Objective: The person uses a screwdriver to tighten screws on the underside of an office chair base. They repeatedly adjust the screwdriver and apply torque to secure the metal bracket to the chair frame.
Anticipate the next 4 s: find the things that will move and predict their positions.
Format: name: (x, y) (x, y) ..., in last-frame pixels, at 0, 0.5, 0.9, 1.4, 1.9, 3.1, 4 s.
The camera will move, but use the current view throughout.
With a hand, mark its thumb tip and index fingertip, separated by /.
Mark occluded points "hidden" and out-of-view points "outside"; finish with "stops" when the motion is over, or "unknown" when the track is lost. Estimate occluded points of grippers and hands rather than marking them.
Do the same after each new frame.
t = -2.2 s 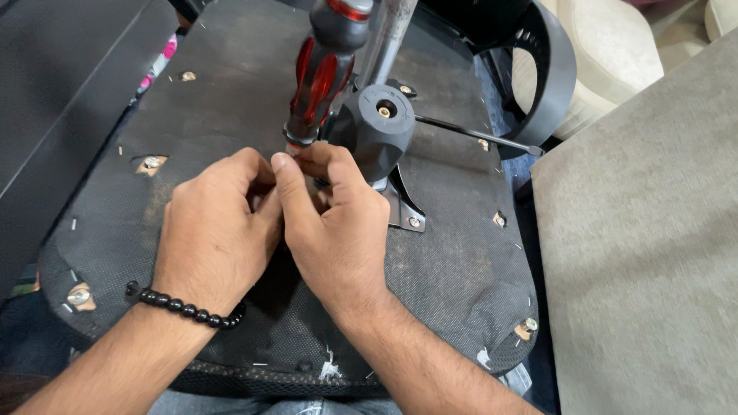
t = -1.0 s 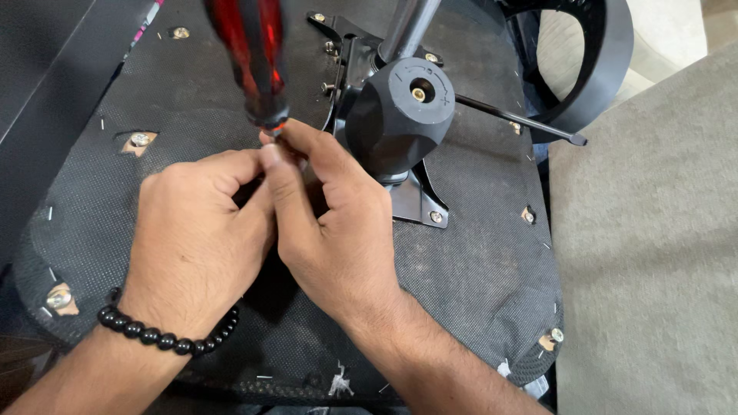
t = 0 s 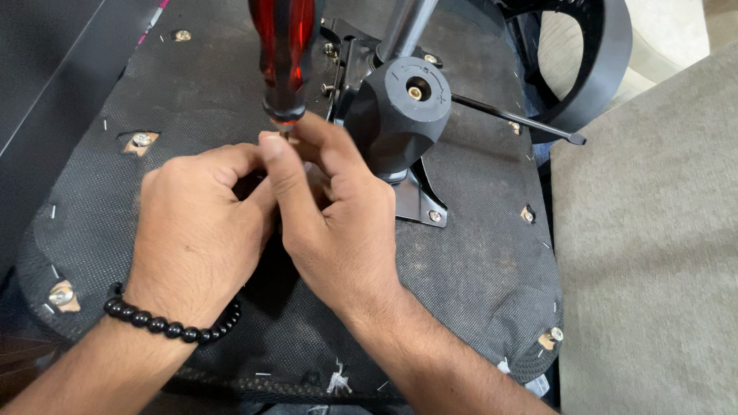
red and black screwdriver: (284, 69) (299, 67) (282, 73) (253, 68) (297, 82) (294, 100) (285, 84)
left hand: (287, 167)/(282, 180) (297, 161)/(285, 163) (291, 156)/(281, 161) (284, 160)/(283, 166) (288, 164)/(283, 160) (287, 164)/(289, 152) (282, 176)/(277, 168)
right hand: (276, 151)/(284, 128) (275, 147)/(279, 134) (267, 147)/(286, 131) (259, 157)/(276, 123) (283, 147)/(286, 127) (286, 154)/(285, 133) (276, 158)/(288, 142)

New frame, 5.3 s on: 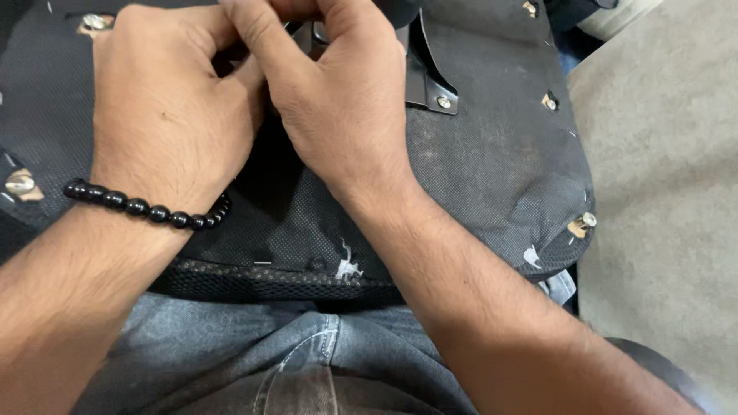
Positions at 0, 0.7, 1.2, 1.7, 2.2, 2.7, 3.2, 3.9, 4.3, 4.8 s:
left hand: (270, 44)/(270, 40) (269, 47)/(267, 41) (265, 51)/(262, 51) (263, 36)/(251, 48) (267, 35)/(266, 55) (275, 30)/(268, 42) (279, 29)/(267, 53) (280, 26)/(273, 41) (275, 26)/(275, 22) (276, 32)/(263, 42)
right hand: (232, 6)/(247, 4) (250, 11)/(245, 44) (237, 20)/(251, 31) (247, 8)/(236, 5) (240, 14)/(259, 16) (260, 4)/outside (239, 22)/(266, 27) outside outside/(262, 50) (267, 5)/outside

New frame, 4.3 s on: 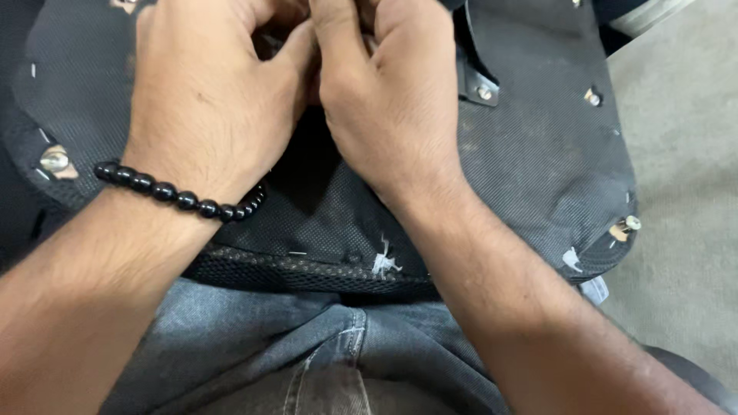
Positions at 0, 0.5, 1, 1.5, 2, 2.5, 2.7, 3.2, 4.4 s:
left hand: (323, 11)/(320, 6) (320, 17)/(302, 26) (316, 21)/(302, 28) (315, 22)/(306, 22) (321, 21)/(302, 34) (316, 31)/(288, 48) (322, 18)/(291, 46) (310, 21)/(289, 42) (319, 20)/(283, 42)
right hand: outside/(303, 36) outside outside outside outside outside outside/(321, 14) outside outside

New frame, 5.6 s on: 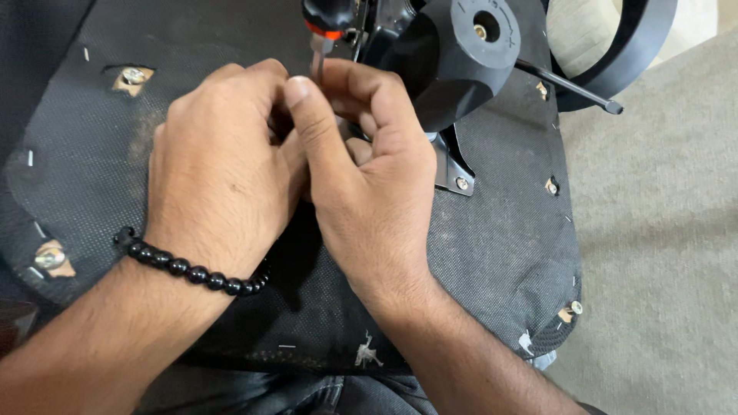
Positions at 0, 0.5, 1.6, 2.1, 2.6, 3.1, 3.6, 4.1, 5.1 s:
red and black screwdriver: (326, 21) (354, 20) (360, 17) (373, 37) (313, 26) (294, 23) (307, 10) (339, 17) (352, 22)
left hand: (318, 106)/(289, 122) (329, 119)/(293, 135) (335, 110)/(322, 110) (329, 109)/(311, 122) (328, 108)/(318, 114) (329, 106)/(321, 104) (329, 119)/(318, 114) (328, 106)/(301, 123) (334, 113)/(314, 112)
right hand: (302, 98)/(316, 83) (320, 92)/(320, 83) (347, 91)/(340, 60) (328, 85)/(339, 78) (319, 84)/(339, 63) (293, 100)/(325, 82) (320, 78)/(310, 67) (327, 80)/(331, 72) (333, 97)/(324, 69)

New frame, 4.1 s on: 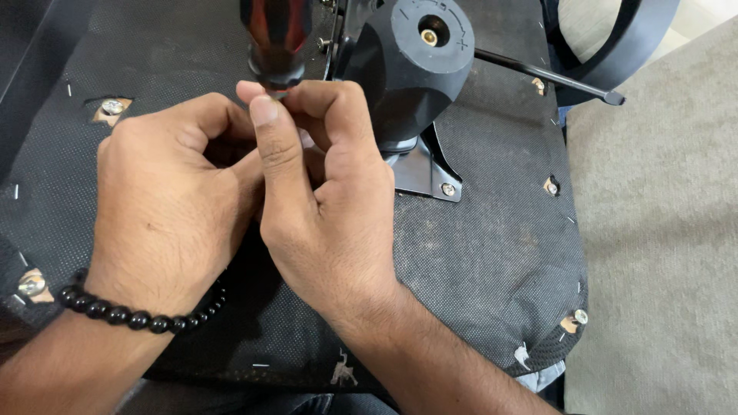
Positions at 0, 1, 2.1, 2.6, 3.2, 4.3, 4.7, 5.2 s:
red and black screwdriver: (277, 44) (295, 45) (239, 42) (232, 39) (265, 35) (279, 35) (272, 35) (287, 34)
left hand: (287, 128)/(266, 146) (294, 135)/(278, 135) (292, 132)/(273, 119) (283, 134)/(281, 136) (280, 139)/(278, 137) (288, 143)/(283, 134) (282, 135)/(284, 141) (283, 142)/(279, 148)
right hand: (258, 112)/(270, 100) (277, 124)/(271, 95) (254, 121)/(247, 93) (251, 117)/(255, 79) (258, 108)/(279, 82) (272, 110)/(270, 76) (260, 117)/(273, 87) (254, 122)/(276, 122)

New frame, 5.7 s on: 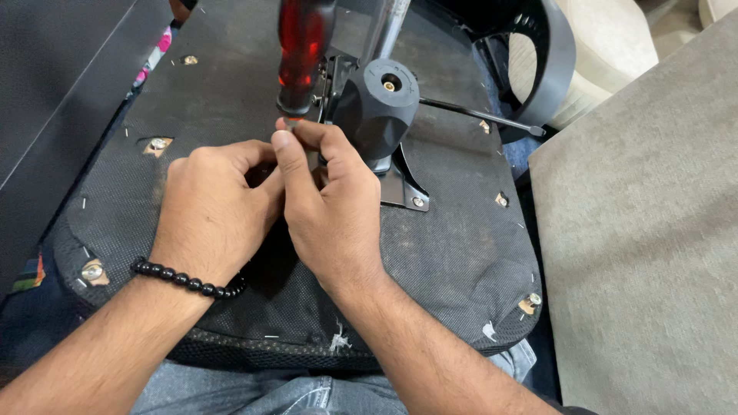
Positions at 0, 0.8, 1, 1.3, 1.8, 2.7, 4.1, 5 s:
red and black screwdriver: (301, 65) (292, 62) (314, 63) (269, 74) (228, 86) (199, 124) (211, 71) (231, 83)
left hand: (294, 161)/(286, 165) (290, 161)/(283, 173) (295, 163)/(286, 170) (292, 163)/(290, 157) (288, 173)/(271, 174) (285, 165)/(268, 182) (292, 179)/(280, 165) (288, 168)/(279, 161)
right hand: (282, 140)/(281, 130) (277, 146)/(284, 136) (284, 143)/(279, 119) (273, 150)/(286, 143) (270, 147)/(275, 136) (260, 156)/(260, 143) (268, 142)/(268, 125) (272, 137)/(270, 121)

